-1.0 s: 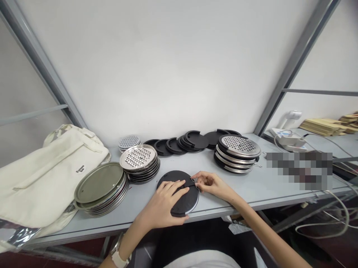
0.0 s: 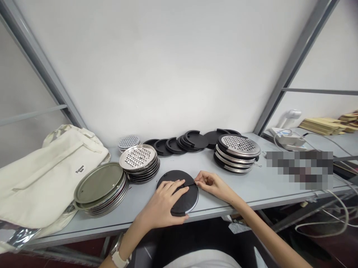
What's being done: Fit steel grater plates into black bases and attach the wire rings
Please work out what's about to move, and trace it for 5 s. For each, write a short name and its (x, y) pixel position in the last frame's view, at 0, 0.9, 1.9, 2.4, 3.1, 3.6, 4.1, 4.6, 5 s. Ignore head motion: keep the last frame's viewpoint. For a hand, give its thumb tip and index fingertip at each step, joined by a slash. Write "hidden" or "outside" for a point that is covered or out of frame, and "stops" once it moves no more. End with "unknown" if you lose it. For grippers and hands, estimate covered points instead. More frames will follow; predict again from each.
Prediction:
small wire ring clip: (195, 182) (197, 176) (202, 176) (199, 180) (192, 175) (191, 174) (192, 175) (196, 175) (197, 176)
left hand: (185, 218)/(190, 189) (186, 218)/(190, 189) (186, 217)/(190, 189) (186, 216)/(189, 188) (196, 210)/(191, 187) stops
right hand: (196, 183)/(196, 184) (201, 174)/(197, 172) (204, 172)/(204, 175) (199, 175)/(200, 180) (193, 173)/(196, 177) (192, 172)/(194, 177) (194, 173)/(193, 179) (196, 176)/(194, 177) (196, 181)/(194, 178)

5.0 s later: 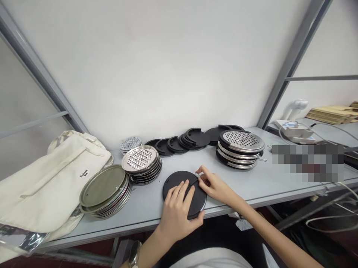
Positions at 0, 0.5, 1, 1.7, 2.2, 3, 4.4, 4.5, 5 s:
right hand: (199, 180)/(197, 176) (199, 180)/(197, 176) (199, 180)/(197, 176) (199, 181)/(198, 177) (199, 180)/(198, 176) (200, 172)/(203, 178) (197, 173)/(202, 182) stops

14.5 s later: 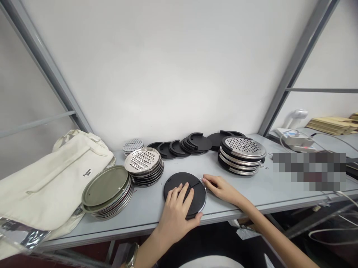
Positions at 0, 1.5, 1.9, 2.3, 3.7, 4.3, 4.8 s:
right hand: (202, 180)/(210, 188) (200, 178)/(205, 187) (199, 179)/(204, 186) (201, 178)/(202, 183) (199, 177)/(202, 184) (200, 178)/(202, 185) (201, 179)/(204, 187)

